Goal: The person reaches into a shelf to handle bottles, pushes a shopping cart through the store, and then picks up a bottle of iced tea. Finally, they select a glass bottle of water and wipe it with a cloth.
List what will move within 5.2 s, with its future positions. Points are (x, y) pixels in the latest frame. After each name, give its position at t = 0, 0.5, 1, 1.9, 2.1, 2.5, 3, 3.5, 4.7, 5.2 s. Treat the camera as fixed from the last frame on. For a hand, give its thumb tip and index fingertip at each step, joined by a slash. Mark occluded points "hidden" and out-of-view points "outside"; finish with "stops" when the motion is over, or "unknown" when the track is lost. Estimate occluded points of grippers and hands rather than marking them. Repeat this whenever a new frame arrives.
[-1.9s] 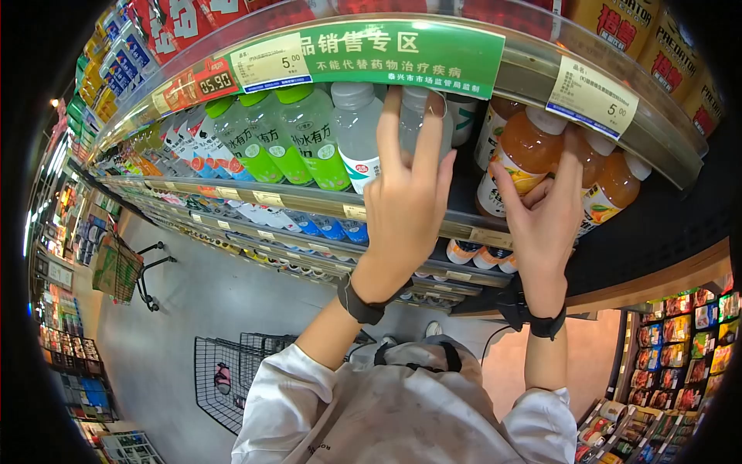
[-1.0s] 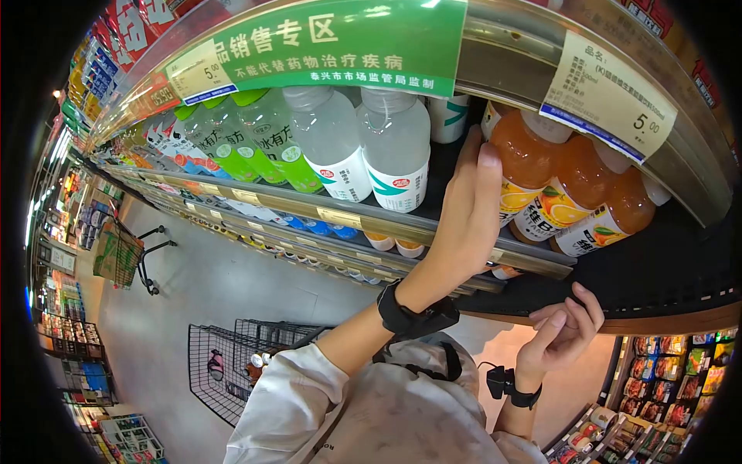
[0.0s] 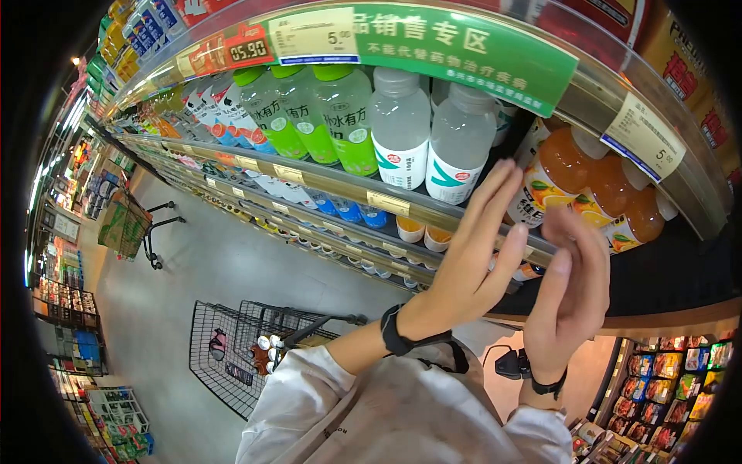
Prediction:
clear bottle with white and teal label: (504, 121) hidden hidden hidden hidden hidden (521, 122) (505, 146) (506, 147) (494, 169)
left hand: (517, 229)/(518, 178) (465, 168)/(471, 127) (456, 156)/(460, 92) (460, 151)/(454, 101) (456, 150)/(447, 101) (456, 149)/(448, 103) (457, 168)/(441, 103) (446, 163)/(431, 85) (465, 174)/(460, 80) (463, 172)/(451, 79)
right hand: (564, 255)/(572, 211) (514, 91)/(497, 82) (527, 75)/(520, 62) (490, 86)/(500, 82) (487, 73)/(496, 66) (490, 105)/(492, 79) (512, 130)/(519, 109) (525, 146)/(519, 106) (514, 159)/(524, 131) (513, 172)/(512, 132)

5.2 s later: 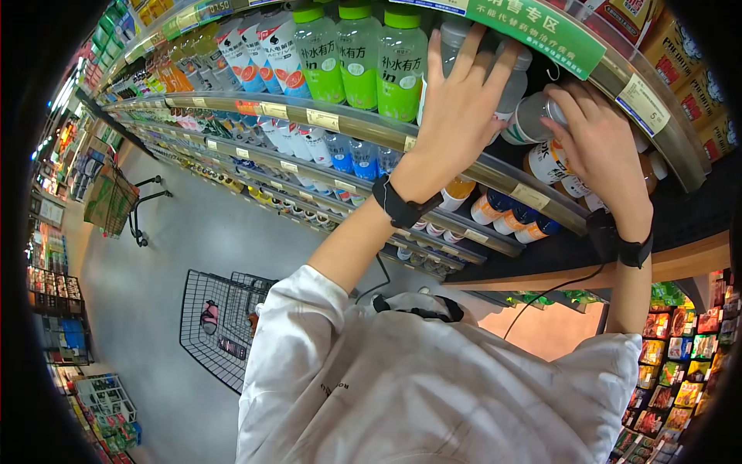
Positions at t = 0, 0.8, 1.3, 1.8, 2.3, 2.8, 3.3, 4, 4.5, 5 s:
clear bottle with white and teal label: (533, 119) (526, 123) (528, 128) (530, 128) hidden hidden hidden hidden (543, 134) (547, 128)
left hand: (507, 120)/(517, 45) (504, 118)/(506, 44) (505, 123)/(506, 52) (504, 123)/(505, 51) (532, 149)/(530, 92) (553, 135)/(536, 105) (555, 134)/(540, 108) (560, 110)/(552, 64) (576, 97)/(574, 72) (574, 101)/(570, 73)
right hand: (553, 119)/(554, 90) (559, 115)/(552, 84) (570, 125)/(562, 93) (572, 121)/(564, 93) (549, 113)/(576, 98) (543, 96)/(552, 79) (555, 93)/(563, 65) (583, 128)/(609, 102) (555, 155)/(608, 127) unknown

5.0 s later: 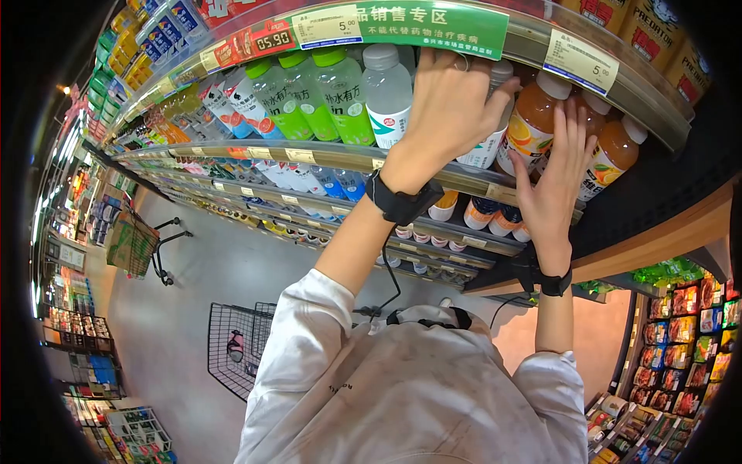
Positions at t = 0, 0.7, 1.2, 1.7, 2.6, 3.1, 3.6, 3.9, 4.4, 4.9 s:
clear bottle with white and teal label: (489, 122) (491, 117) (488, 115) (485, 115) (481, 116) (493, 127) (502, 136) (493, 118) (474, 122) (473, 124)
left hand: (512, 85)/(502, 56) (459, 72)/(453, 56) (461, 64)/(459, 51) (461, 61)/(458, 51) (459, 77)/(458, 71) (456, 116)/(451, 72) (436, 154)/(445, 108) (435, 147)/(439, 107) (439, 151)/(416, 107) (418, 157)/(372, 117)

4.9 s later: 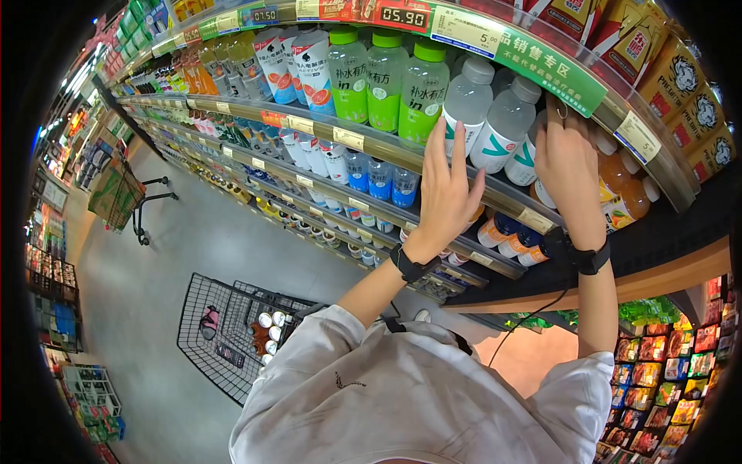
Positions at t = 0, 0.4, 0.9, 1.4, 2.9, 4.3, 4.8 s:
white grapefruit electrolyte drink bottle: (275, 70) (275, 70) (275, 70) (275, 70) (275, 70) (268, 49) (267, 57)
left hand: (479, 170)/(460, 123) (478, 179)/(463, 132) (492, 189)/(498, 151) (501, 199)/(500, 159) (329, 103)/(301, 80) (300, 42)/(288, 40) (296, 41)/(287, 34)
right hand: (542, 131)/(551, 131) (541, 148)/(541, 123) (511, 237)/(509, 225) (527, 234)/(523, 224) (354, 176)/(342, 170) (351, 159)/(340, 153) (355, 161)/(345, 153)

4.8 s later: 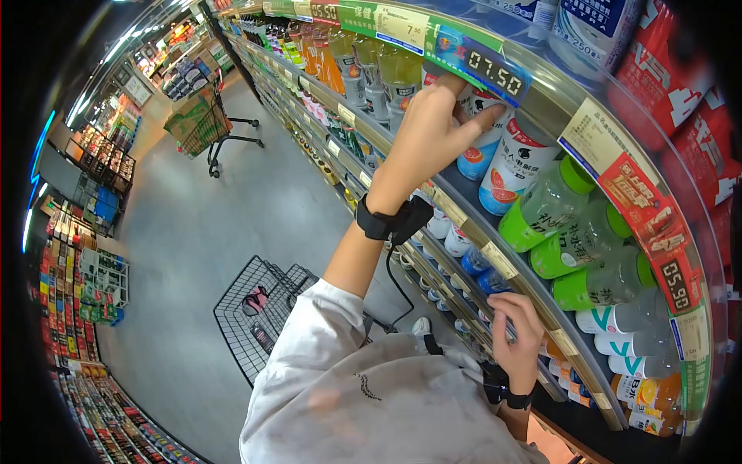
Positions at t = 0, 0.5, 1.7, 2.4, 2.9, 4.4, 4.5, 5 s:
black wire shopping cart with bottles: (267, 316) (267, 316) (267, 316) (267, 316) (267, 316) (288, 343) (288, 346) (292, 370)
white grapefruit electrolyte drink bottle: (438, 99) (445, 114) (448, 107) (448, 107) (448, 107) hidden hidden hidden
left hand: (499, 113)/(487, 89) (444, 138)/(427, 105) (486, 185)/(428, 118) (466, 214)/(442, 168) (448, 353)/(448, 348) (282, 455)/(283, 444) (287, 454)/(283, 444) (254, 455)/(249, 451)
right hand: (500, 311)/(495, 300) (495, 306)/(490, 295) (476, 304)/(469, 293) (472, 328)/(465, 318) (488, 440)/(485, 436) (337, 421)/(335, 417) (325, 433)/(325, 430) outside

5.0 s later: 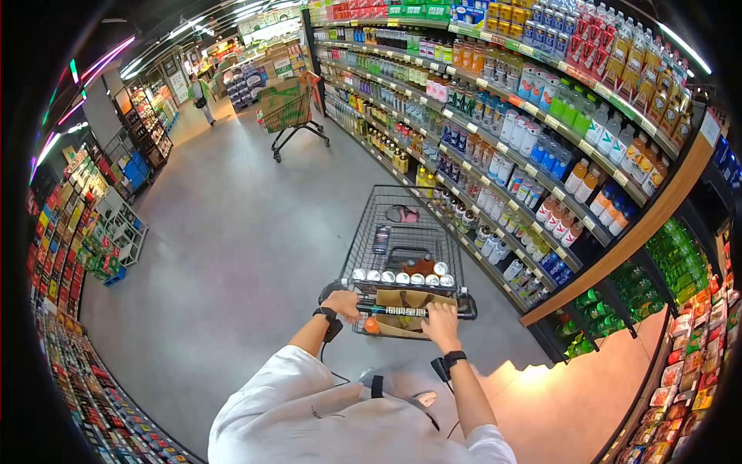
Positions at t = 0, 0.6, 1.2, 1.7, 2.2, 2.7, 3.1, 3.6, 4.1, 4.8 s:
black wire shopping cart with bottles: (403, 249) (419, 301) (429, 353) (428, 396) (409, 413) (404, 409) (404, 395) (398, 393) (367, 359) (479, 340)
left hand: (360, 319)/(352, 317) (332, 317)/(335, 311) (334, 358)/(338, 353) (321, 404)/(327, 398) (302, 412)/(308, 405) (287, 397)/(291, 388) (284, 392)/(286, 384) (240, 357)/(245, 350) (206, 285)/(209, 285) (236, 186)/(237, 189)
right hand: (423, 320)/(429, 309) (387, 366)/(403, 371) (373, 429)/(382, 432) outside outside (306, 463)/outside (309, 461)/outside (301, 437)/(312, 434) (264, 349)/(290, 350) (300, 233)/(314, 233)

